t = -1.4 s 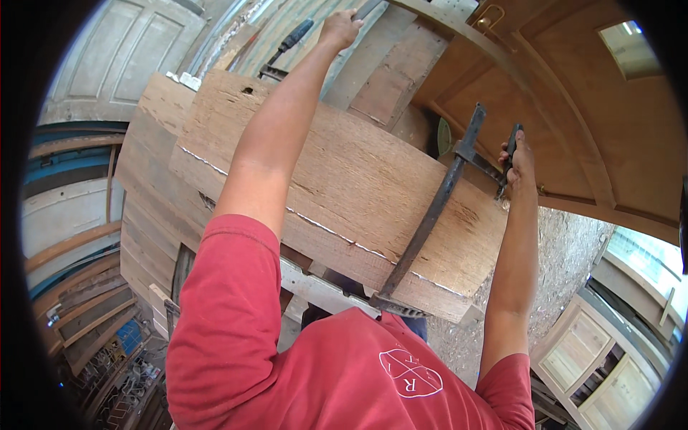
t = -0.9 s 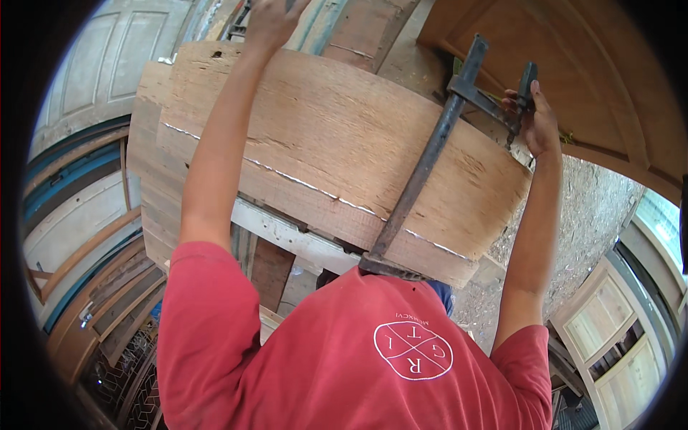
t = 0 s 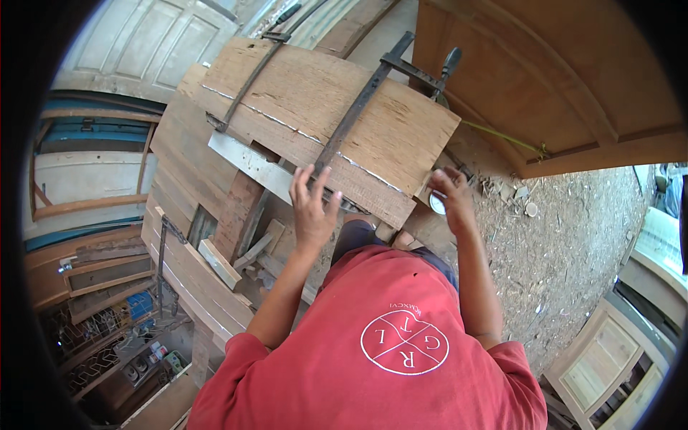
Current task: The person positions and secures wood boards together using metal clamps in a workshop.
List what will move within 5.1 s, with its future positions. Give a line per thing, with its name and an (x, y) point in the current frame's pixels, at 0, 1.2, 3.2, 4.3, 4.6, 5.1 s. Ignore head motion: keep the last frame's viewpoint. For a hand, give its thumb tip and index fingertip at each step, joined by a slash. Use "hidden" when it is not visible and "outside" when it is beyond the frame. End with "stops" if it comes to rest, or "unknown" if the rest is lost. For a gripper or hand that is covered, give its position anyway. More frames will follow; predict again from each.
pale whitish wood block: (219, 263) (219, 263) (278, 121) (358, 139) (347, 137) (331, 261)
left hand: (339, 192)/(327, 168) (247, 241)/(227, 242) (273, 150)/(264, 137) (345, 165)/(342, 144) (336, 159)/(331, 141) (365, 264)/(336, 268)
right hand: (437, 173)/(445, 169) (458, 190)/(461, 177) (480, 186)/(479, 178) (495, 208)/(497, 200) (493, 184)/(491, 176) (459, 226)/(453, 205)

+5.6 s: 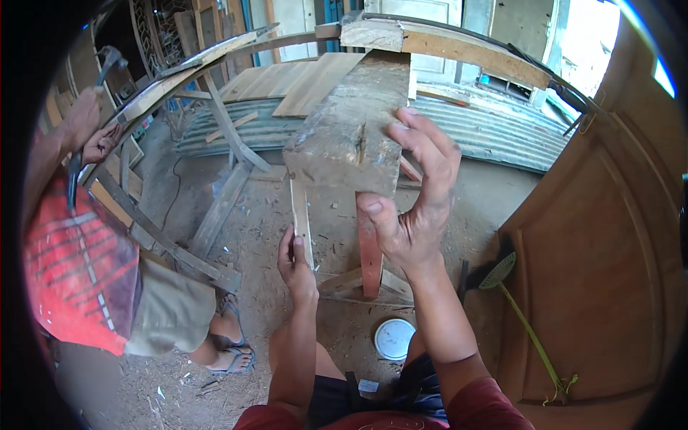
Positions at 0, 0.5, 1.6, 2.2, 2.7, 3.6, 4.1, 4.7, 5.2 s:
pale whitish wood block: (302, 220) (267, 153) (418, 24) (411, 21) stops
left hand: (296, 236)/(290, 224) (253, 190)/(246, 174) (384, 57)/(399, 3) (398, 47)/(388, 2) (401, 48)/(392, 9) (395, 45)/outside outside (285, 189)/(288, 114) (336, 172)/(316, 112)
right hand: (347, 209)/(393, 124) (373, 194)/(409, 131) (446, 47)/outside (427, 49)/(432, 10) (430, 50)/(434, 14) (424, 65)/(437, 6) (457, 74)/(489, 17) (408, 321)/(416, 302) (412, 312)/(418, 298)

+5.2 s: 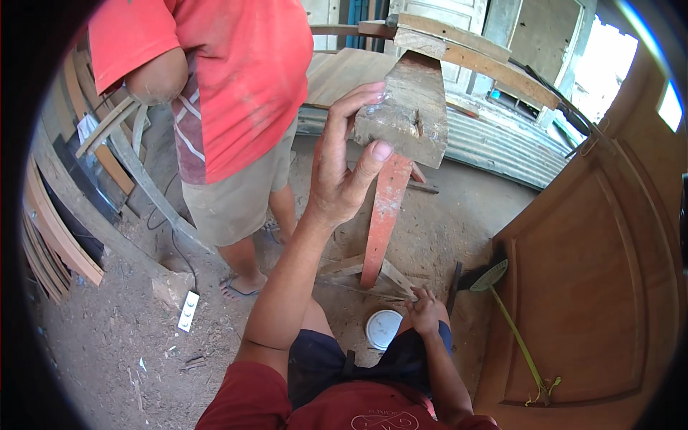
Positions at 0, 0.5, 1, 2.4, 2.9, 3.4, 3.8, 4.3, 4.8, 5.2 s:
left hand: (392, 144)/(376, 94) (337, 126)/(350, 87) (382, 150)/(381, 118) unknown
right hand: (408, 302)/(414, 289) (412, 303)/(418, 295) (410, 311)/(416, 304) (188, 409)/(191, 396) (117, 356)/(127, 349) unknown

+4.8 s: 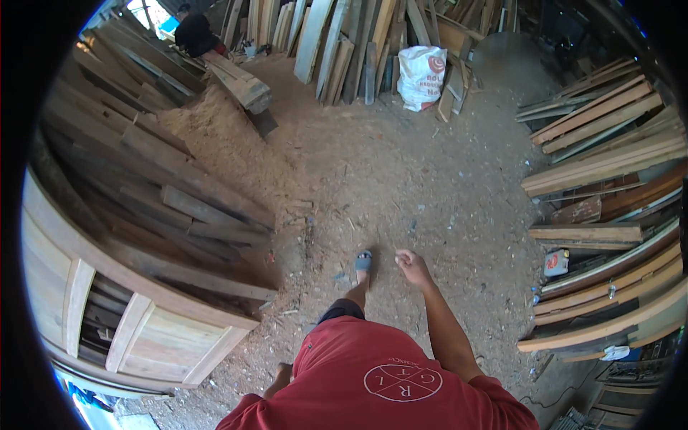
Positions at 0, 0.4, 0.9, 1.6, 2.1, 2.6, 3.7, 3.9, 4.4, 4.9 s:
left hand: (293, 361)/(285, 365) (322, 207)/(317, 210) (343, 198)/(332, 195) (410, 127)/(402, 128) (445, 100)/(437, 105) (456, 110)/(450, 113) (489, 89)/(489, 91) (501, 86)/(502, 88) (490, 76)/(491, 78) (488, 76)/(489, 78)
right hand: (395, 258)/(397, 252) (440, 308)/(440, 308) (439, 244)/(439, 250) (472, 185)/(473, 194) (494, 163)/(492, 170) (525, 114)/(525, 115) (485, 77)/(485, 78) (474, 80)/(474, 83) (470, 83)/(469, 86) (479, 65)/(481, 67)

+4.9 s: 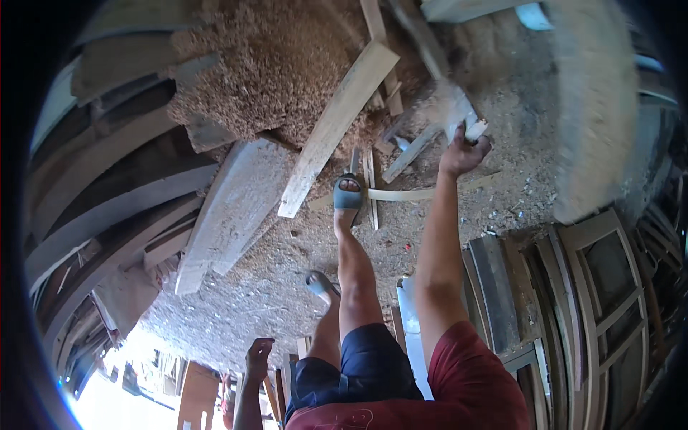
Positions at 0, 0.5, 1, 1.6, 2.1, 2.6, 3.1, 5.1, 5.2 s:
short flat brown board: (459, 113) (276, 309) (217, 342) (212, 336) (190, 353) (178, 356) (170, 358) (202, 407) (202, 407)
left hand: (268, 344)/(271, 342) (280, 367)/(283, 364) (308, 365)/(313, 359) (297, 382)/(299, 379) (292, 380)/(298, 380) (221, 393)/(222, 390) (235, 378)/(240, 376) (210, 404)/(208, 400) (211, 404)/(209, 400)
right hand: (466, 128)/(474, 134) (334, 295)/(329, 305) (220, 336)/(205, 331) (220, 338)/(206, 329) (191, 353)/(180, 348) (191, 361)/(187, 355) (168, 356)/(163, 352) (194, 401)/(196, 402) (195, 401)/(197, 402)

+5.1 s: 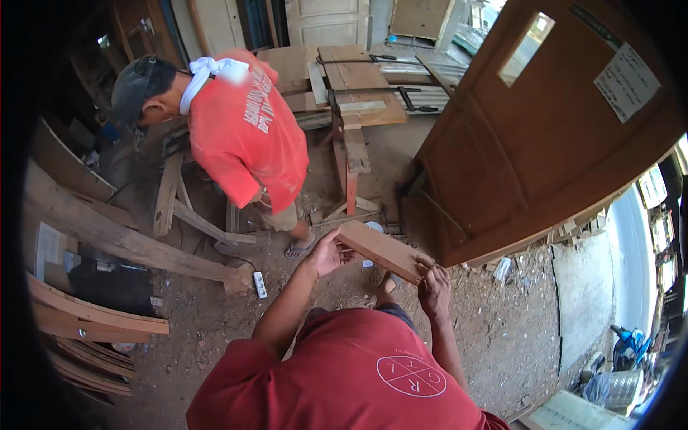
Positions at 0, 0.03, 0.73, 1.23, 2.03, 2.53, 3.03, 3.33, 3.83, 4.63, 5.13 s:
short flat brown board: (384, 250) (385, 243) (361, 160) (361, 148) (331, 135) (328, 140) (336, 140) (343, 140) (337, 137) hidden hidden
left hand: (339, 229)/(354, 240) (337, 224)/(350, 234) (332, 171)/(332, 171) (332, 151)/(332, 148) (327, 137)/(328, 137) (327, 143)/(329, 145) (332, 135)/(330, 133) (339, 123)/(342, 129) (338, 126)/(343, 132) (342, 113)/(347, 123) (348, 111)/(350, 123)
right hand: (423, 280)/(421, 269) (424, 270)/(420, 258) (395, 162)/(398, 154) (397, 145)/(395, 140) (398, 120)/(393, 124) (401, 122)/(395, 124) (409, 124)/(401, 125) (408, 130)/(402, 127) (406, 136)/(405, 133) (412, 131)/(404, 127) (423, 123)/(405, 124)

